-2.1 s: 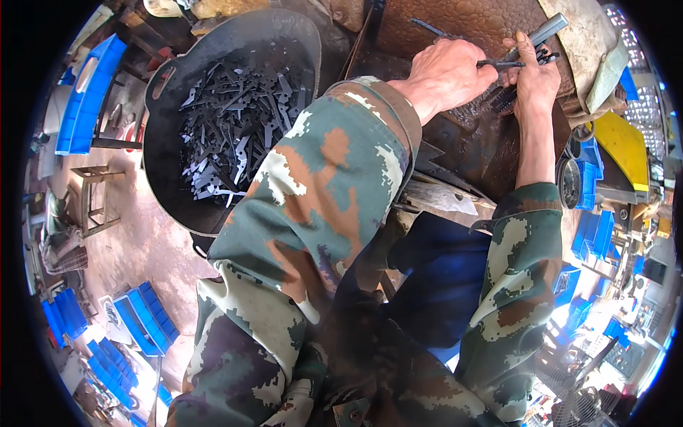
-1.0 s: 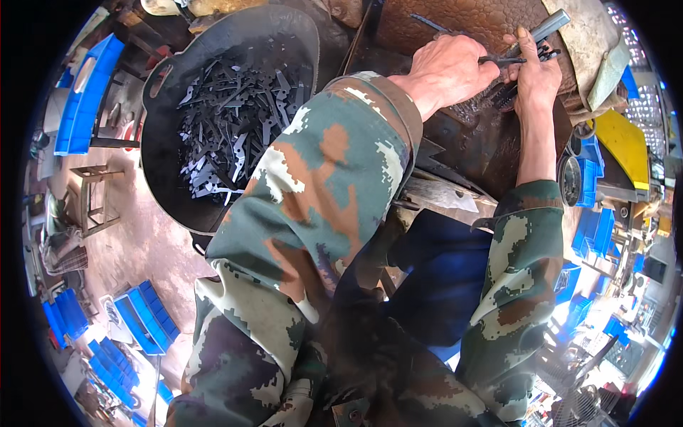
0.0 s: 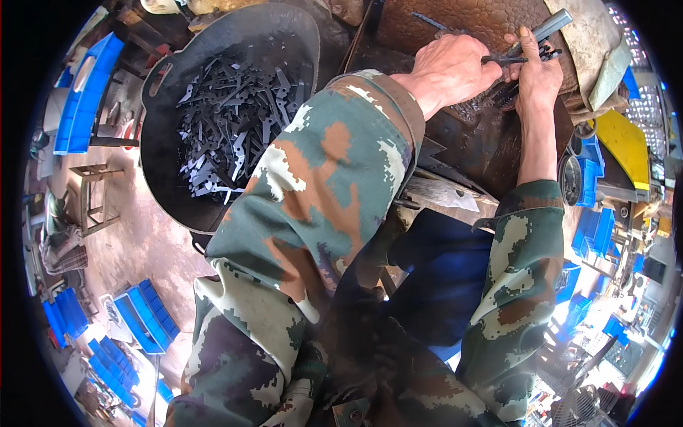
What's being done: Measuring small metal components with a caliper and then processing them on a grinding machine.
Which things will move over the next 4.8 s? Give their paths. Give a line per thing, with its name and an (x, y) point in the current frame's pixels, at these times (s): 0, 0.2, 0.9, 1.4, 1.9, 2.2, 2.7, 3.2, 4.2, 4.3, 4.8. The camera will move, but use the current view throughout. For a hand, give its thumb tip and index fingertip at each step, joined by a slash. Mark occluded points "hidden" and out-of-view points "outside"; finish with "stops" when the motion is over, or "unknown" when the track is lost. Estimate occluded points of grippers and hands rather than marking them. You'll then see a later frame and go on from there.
pivoting grinder fixture with steel lever handle: (512, 52) (512, 52) (512, 52) (511, 52) (513, 63) (499, 130) (446, 189) (462, 191) stops
stacked bundle of dark flat metal parts: (519, 81) (518, 81) (518, 82) (517, 80) (521, 91) (518, 160) (448, 208) (545, 181) (520, 159) (520, 158) (528, 157)
flat dark metal blank: (437, 25) (437, 25) (437, 25) (437, 25) (437, 25) (437, 25) (437, 25) (437, 25) (490, 110) (496, 113) (525, 126)
flat dark metal blank: (499, 59) (499, 59) (498, 59) (497, 59) (494, 27) (464, 21) (435, 59) (437, 75) (432, 60) (429, 76) (437, 87)
right hand: (521, 31)/(524, 36) (521, 31)/(523, 35) (522, 30)/(517, 35) (522, 30)/(517, 36) (520, 40)/(513, 47) (489, 126)/(492, 114) (461, 211)/(450, 188) (562, 140)/(558, 137) (545, 112)/(533, 111) (551, 116)/(536, 113) (568, 133)/(557, 127)

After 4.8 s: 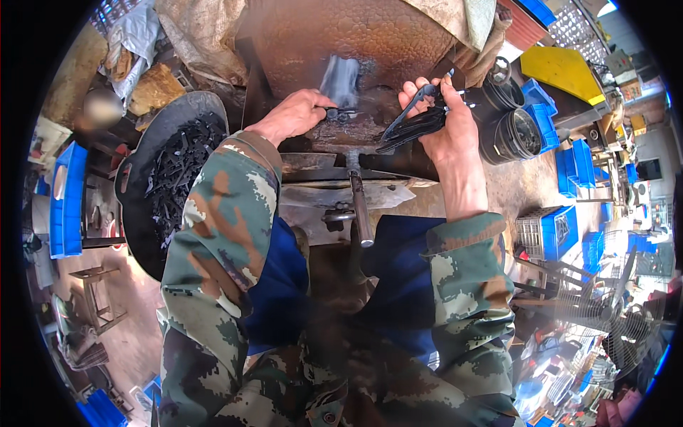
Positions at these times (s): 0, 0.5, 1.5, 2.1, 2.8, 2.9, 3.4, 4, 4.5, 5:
pivoting grinder fixture with steel lever handle: (356, 184) (356, 184) (379, 98) (362, 57) (367, 53) stops
stacked bundle of dark flat metal parts: (420, 125) (442, 135) (399, 132) (391, 66) stops
flat dark metal blank: (334, 108) (335, 111) hidden hidden (295, 61) stops
small handful of dark metal blanks: hidden hidden hidden hidden hidden hidden hidden (131, 230) (183, 228) (178, 228)
left hand: (320, 115)/(332, 109) (324, 100)/(321, 101) (418, 396)/(452, 362) (448, 322)/(460, 302) (231, 197)/(252, 194) (167, 180)/(182, 172) (183, 235)/(173, 222) (132, 228)/(132, 223) (188, 238)/(187, 218) (181, 236)/(177, 222)
right hand: (447, 83)/(434, 84) (432, 96)/(429, 99) (363, 93)/(371, 89) (370, 21)/(375, 28) (371, 22)/(376, 24) stops

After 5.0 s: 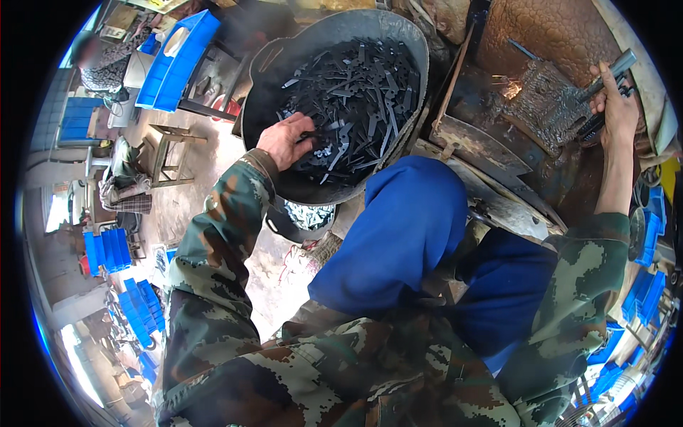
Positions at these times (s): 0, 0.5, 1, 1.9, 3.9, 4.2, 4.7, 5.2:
pivoting grinder fixture with steel lever handle: (589, 91) (584, 87) (585, 90) (585, 86) (605, 88) (597, 172) (529, 211) (532, 205)
stacked bundle of dark flat metal parts: (599, 117) (594, 113) (595, 118) (591, 113) (622, 111) (609, 190) (530, 234) (599, 223)
small handful of dark metal blanks: (309, 136) (305, 107) (315, 144) (562, 81) (604, 82) (586, 65) (542, 99) (545, 100)
left hand: (308, 145)/(312, 129) (309, 122)/(324, 102) (314, 154)/(325, 142) (556, 96)/(553, 113) (607, 91)/(596, 100) (587, 82)/(573, 87) (541, 108)/(528, 102) (532, 102)/(526, 104)
right hand: (601, 68)/(598, 65) (596, 65)/(594, 66) (597, 66)/(594, 65) (592, 63)/(591, 70) (607, 84)/(606, 85) (589, 157)/(590, 148) (536, 241)/(528, 217) (615, 179)/(610, 172)

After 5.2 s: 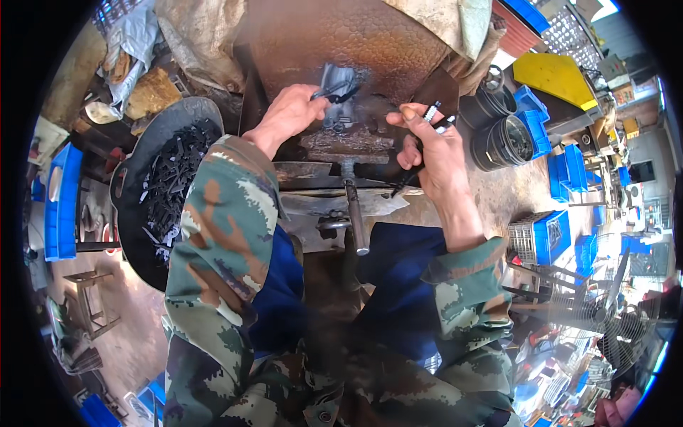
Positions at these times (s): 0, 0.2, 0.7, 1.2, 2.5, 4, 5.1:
pivoting grinder fixture with steel lever handle: (350, 188) (350, 188) (350, 188) (350, 188) (349, 183) (365, 49) (350, 45)
stacked bundle of dark flat metal parts: (423, 158) (404, 148) (394, 145) (414, 148) (372, 215) (364, 84) (339, 86)
flat dark metal blank: hidden (363, 92) (373, 106) (411, 120) hidden hidden hidden
small handful of dark metal blanks: (333, 95) (347, 78) (337, 82) (326, 112) (297, 90) (314, 59) (310, 55)
left hand: (321, 104)/(319, 109) (354, 94)/(361, 104) (341, 90)/(347, 100) (317, 119)/(318, 120) (294, 98)/(295, 99) (321, 67)/(338, 69) (337, 57)/(342, 61)
right hand: (412, 112)/(407, 111) (404, 99)/(399, 98) (392, 95)/(389, 96) (438, 104)/(426, 106) (353, 223)/(348, 201) (388, 42)/(384, 39) (315, 100)/(316, 93)

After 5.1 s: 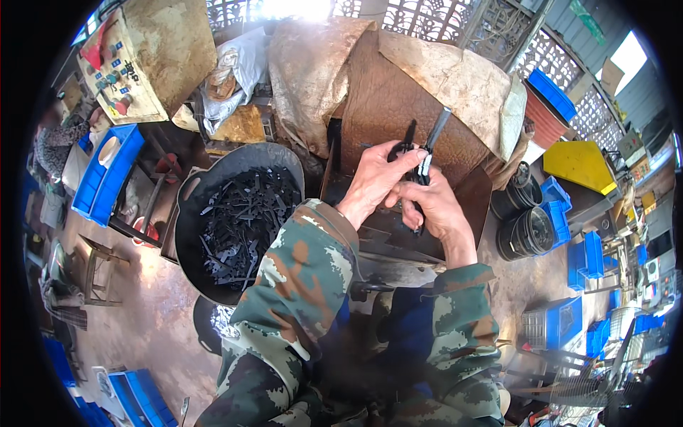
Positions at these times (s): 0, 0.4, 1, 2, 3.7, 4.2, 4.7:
stacked bundle of dark flat metal parts: (416, 179) (410, 178) (408, 172) (500, 419) outside outside outside
small handful of dark metal blanks: (399, 149) hidden hidden (430, 154) hidden hidden hidden
left hand: (420, 157)/(420, 159) (417, 164)/(417, 164) (412, 145)/(411, 145) (427, 162)/(430, 165) unknown
right hand: (399, 186)/(399, 180) (393, 198)/(395, 173) (419, 209)/(410, 216) outside outside outside outside

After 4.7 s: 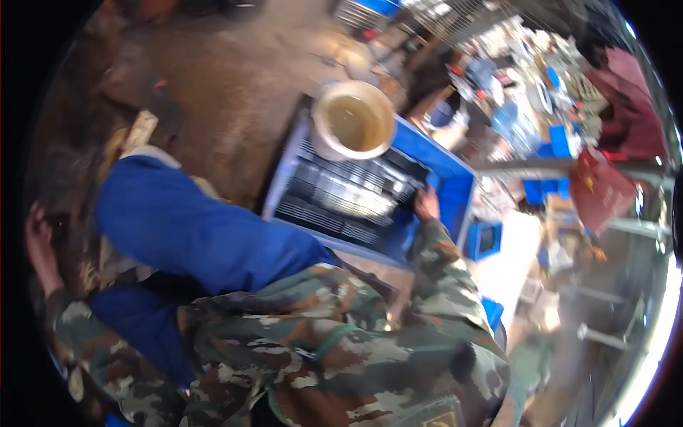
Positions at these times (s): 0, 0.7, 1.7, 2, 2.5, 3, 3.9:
right hand: (415, 191)/(418, 187) (260, 16)/(266, 1) unknown

